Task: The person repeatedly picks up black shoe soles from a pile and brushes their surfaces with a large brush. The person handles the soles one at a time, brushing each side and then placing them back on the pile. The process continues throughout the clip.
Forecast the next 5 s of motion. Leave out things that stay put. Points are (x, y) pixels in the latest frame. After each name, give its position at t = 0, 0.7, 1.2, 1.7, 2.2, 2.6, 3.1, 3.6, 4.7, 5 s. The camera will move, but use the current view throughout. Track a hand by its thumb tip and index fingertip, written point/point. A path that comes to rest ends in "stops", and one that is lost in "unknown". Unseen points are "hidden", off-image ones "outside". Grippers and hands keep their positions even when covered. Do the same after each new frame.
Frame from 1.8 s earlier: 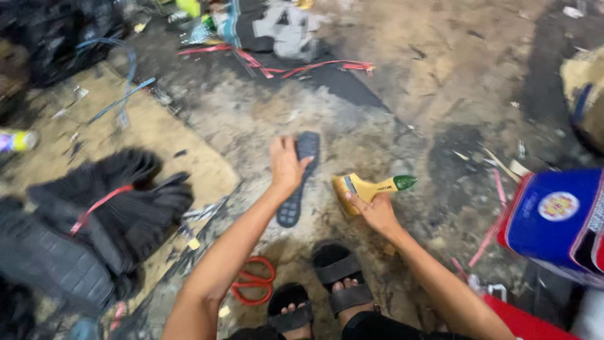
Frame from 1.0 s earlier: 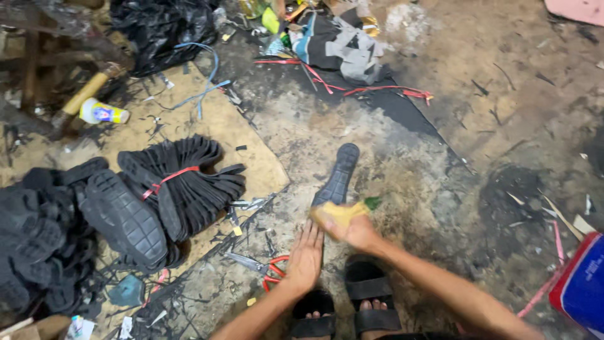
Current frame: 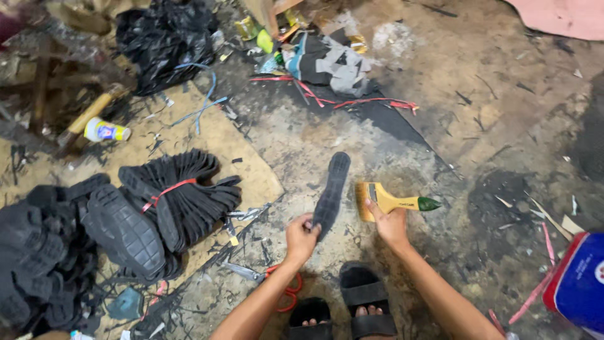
wide yellow brush with green handle tip: (391, 202) (419, 199) (422, 199) (430, 199) (401, 201) (344, 173) (392, 174) (378, 174) (405, 197) (350, 208)
black rubber shoe sole: (330, 195) (256, 179) (126, 153) (315, 189) (317, 220) (315, 223) (331, 191) (335, 167) (345, 196) (345, 196)
right hand: (367, 203)/(372, 203) (393, 194)/(397, 188) (394, 194)/(400, 186) (404, 195)/(415, 185) (367, 203)/(374, 194) (334, 186)/(337, 174) (368, 168)/(373, 164) (354, 168)/(359, 166) (378, 191)/(383, 191) (346, 210)/(346, 200)

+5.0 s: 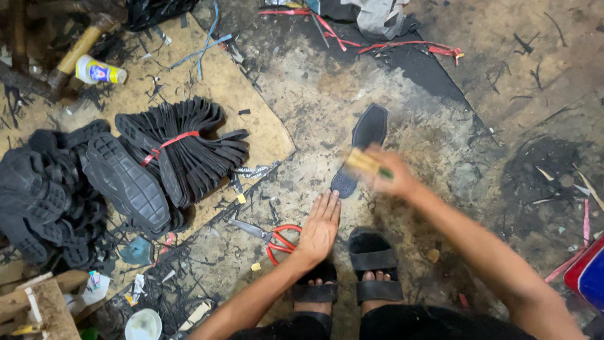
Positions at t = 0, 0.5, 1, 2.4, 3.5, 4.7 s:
wide yellow brush with green handle tip: (366, 164) (400, 95) (424, 93) (423, 164) (346, 171) (346, 152)
black rubber shoe sole: (127, 183) (127, 183) (127, 183) hidden (345, 160) (343, 161)
left hand: (334, 222)/(337, 200) (336, 219)/(338, 206) (342, 208)/(341, 194) (104, 128)/(83, 113) (325, 227)/(329, 204) (324, 228)/(329, 205)
right hand: (361, 166)/(362, 155) (375, 115)/(378, 105) (398, 96)/(408, 94) (394, 166)/(405, 161) (355, 174)/(355, 161) (344, 156)/(344, 148)

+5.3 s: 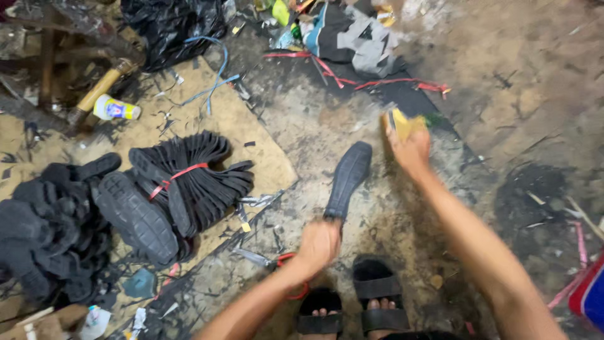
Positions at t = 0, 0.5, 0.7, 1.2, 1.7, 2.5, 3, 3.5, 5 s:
wide yellow brush with green handle tip: (406, 124) (475, 204) (476, 192) (388, 152) (389, 142) (445, 183) (484, 193) (475, 190) (425, 172)
black rubber shoe sole: (346, 185) (371, 176) (365, 181) (347, 197) (347, 195) (354, 187) (270, 183) (80, 96) (356, 186)
left hand: (338, 229)/(337, 221) (369, 170)/(359, 167) (347, 199)/(339, 182) (324, 256)/(325, 233) (325, 253)/(325, 232) (328, 197)/(323, 190) (299, 202)/(301, 184) (116, 174)/(97, 168) (341, 223)/(341, 199)
right hand: (383, 128)/(393, 126) (441, 191)/(450, 190) (444, 180)/(454, 175) (375, 166)/(376, 161) (372, 158)/(373, 153) (415, 176)/(423, 171) (450, 182)/(464, 176) (442, 180)/(459, 173) (400, 167)/(404, 167)

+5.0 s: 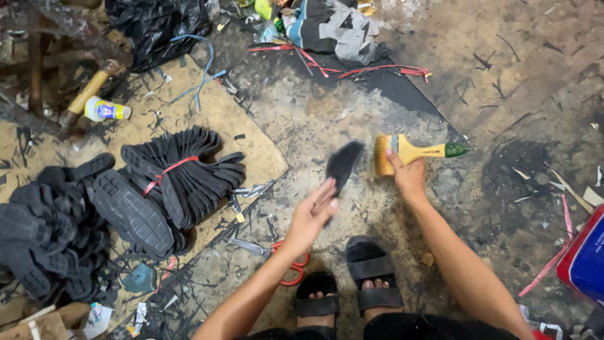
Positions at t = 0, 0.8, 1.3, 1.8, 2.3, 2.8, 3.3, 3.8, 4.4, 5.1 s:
wide yellow brush with green handle tip: (413, 153) (314, 194) (381, 117) (356, 186) (383, 174) (384, 175) (399, 177) (427, 169) (325, 205) (345, 163)
black rubber shoe sole: (343, 167) (329, 171) (327, 173) (329, 170) (169, 165) (0, 221) (0, 221) hidden hidden hidden
black rubber shoe sole: (132, 213) (132, 213) (132, 213) (132, 213) (132, 213) (132, 213) (153, 168) (342, 178) (342, 178) (339, 184)
left hand: (332, 205)/(331, 182) (312, 238)/(311, 216) (313, 236)/(311, 214) (320, 214)/(315, 195) (151, 186)/(170, 185) (117, 182)/(83, 184) (166, 153)/(148, 145) (328, 220)/(323, 206) (325, 248)/(327, 225) (324, 247)/(326, 224)
right hand: (389, 150)/(393, 150) (319, 188)/(324, 179) (359, 130)/(368, 122) (340, 191)/(347, 184) (356, 180)/(358, 175) (357, 182)/(361, 182) (372, 182)/(376, 178) (394, 171)/(402, 169) (333, 191)/(334, 182) (344, 168)/(340, 169)

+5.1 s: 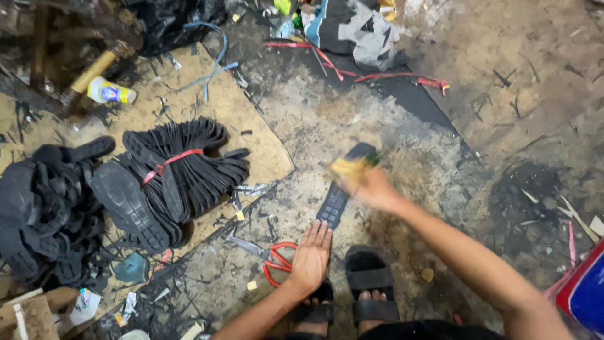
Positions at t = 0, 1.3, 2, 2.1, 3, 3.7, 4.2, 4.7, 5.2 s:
wide yellow brush with green handle tip: (353, 167) (423, 219) (422, 222) (438, 226) (389, 144) (423, 124) (467, 185) (473, 186) (482, 182)
black rubber shoe sole: (343, 188) (346, 187) (377, 152) (382, 156) (345, 182) (352, 174) (315, 143) (348, 161) (66, 154)
left hand: (323, 250)/(328, 228) (365, 174)/(355, 147) (376, 155)/(369, 149) (362, 166)/(359, 155) (325, 236)/(329, 214) (334, 218)/(329, 205) (280, 148)/(283, 137) (328, 205)/(350, 189) (135, 166)/(88, 152)
right hand: (352, 173)/(347, 173) (403, 218)/(413, 207) (393, 219)/(395, 208) (405, 221)/(407, 210) (372, 159)/(372, 154) (403, 125)/(406, 118) (436, 176)/(440, 175) (442, 176)/(451, 168) (448, 170)/(457, 163)

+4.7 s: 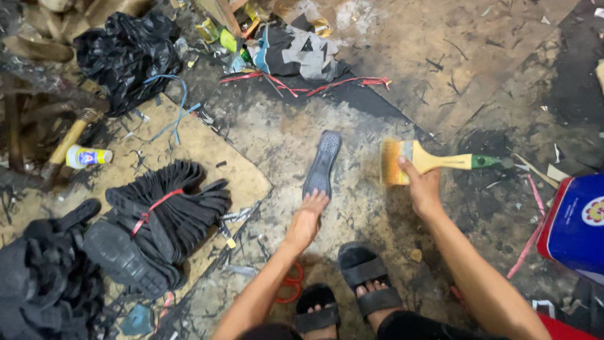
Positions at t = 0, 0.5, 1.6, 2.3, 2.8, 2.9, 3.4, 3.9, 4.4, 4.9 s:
wide yellow brush with green handle tip: (432, 161) (439, 157) (361, 145) (328, 176) (339, 132) (332, 143) (339, 134) (371, 156) (354, 159) (363, 160)
black rubber shoe sole: (322, 167) (54, 215) (313, 214) (319, 189) (321, 187) (320, 189) (320, 186) (290, 180) (223, 209) (92, 206)
left hand: (313, 211)/(329, 192) (117, 213)/(73, 209) (299, 224)/(303, 211) (316, 251)/(312, 229) (315, 253)/(313, 229) (315, 253)/(313, 229) (316, 247)/(314, 227) (263, 201)/(264, 195) (194, 219)/(175, 212) (62, 251)/(52, 251)
right hand: (404, 160)/(411, 151) (407, 154)/(414, 145) (345, 154)/(348, 142) (326, 188)/(316, 182) (330, 145)/(331, 137) (329, 140)/(331, 128) (333, 149)/(337, 144) (346, 162)/(352, 155) (330, 168)/(334, 158) (338, 167)/(339, 158)

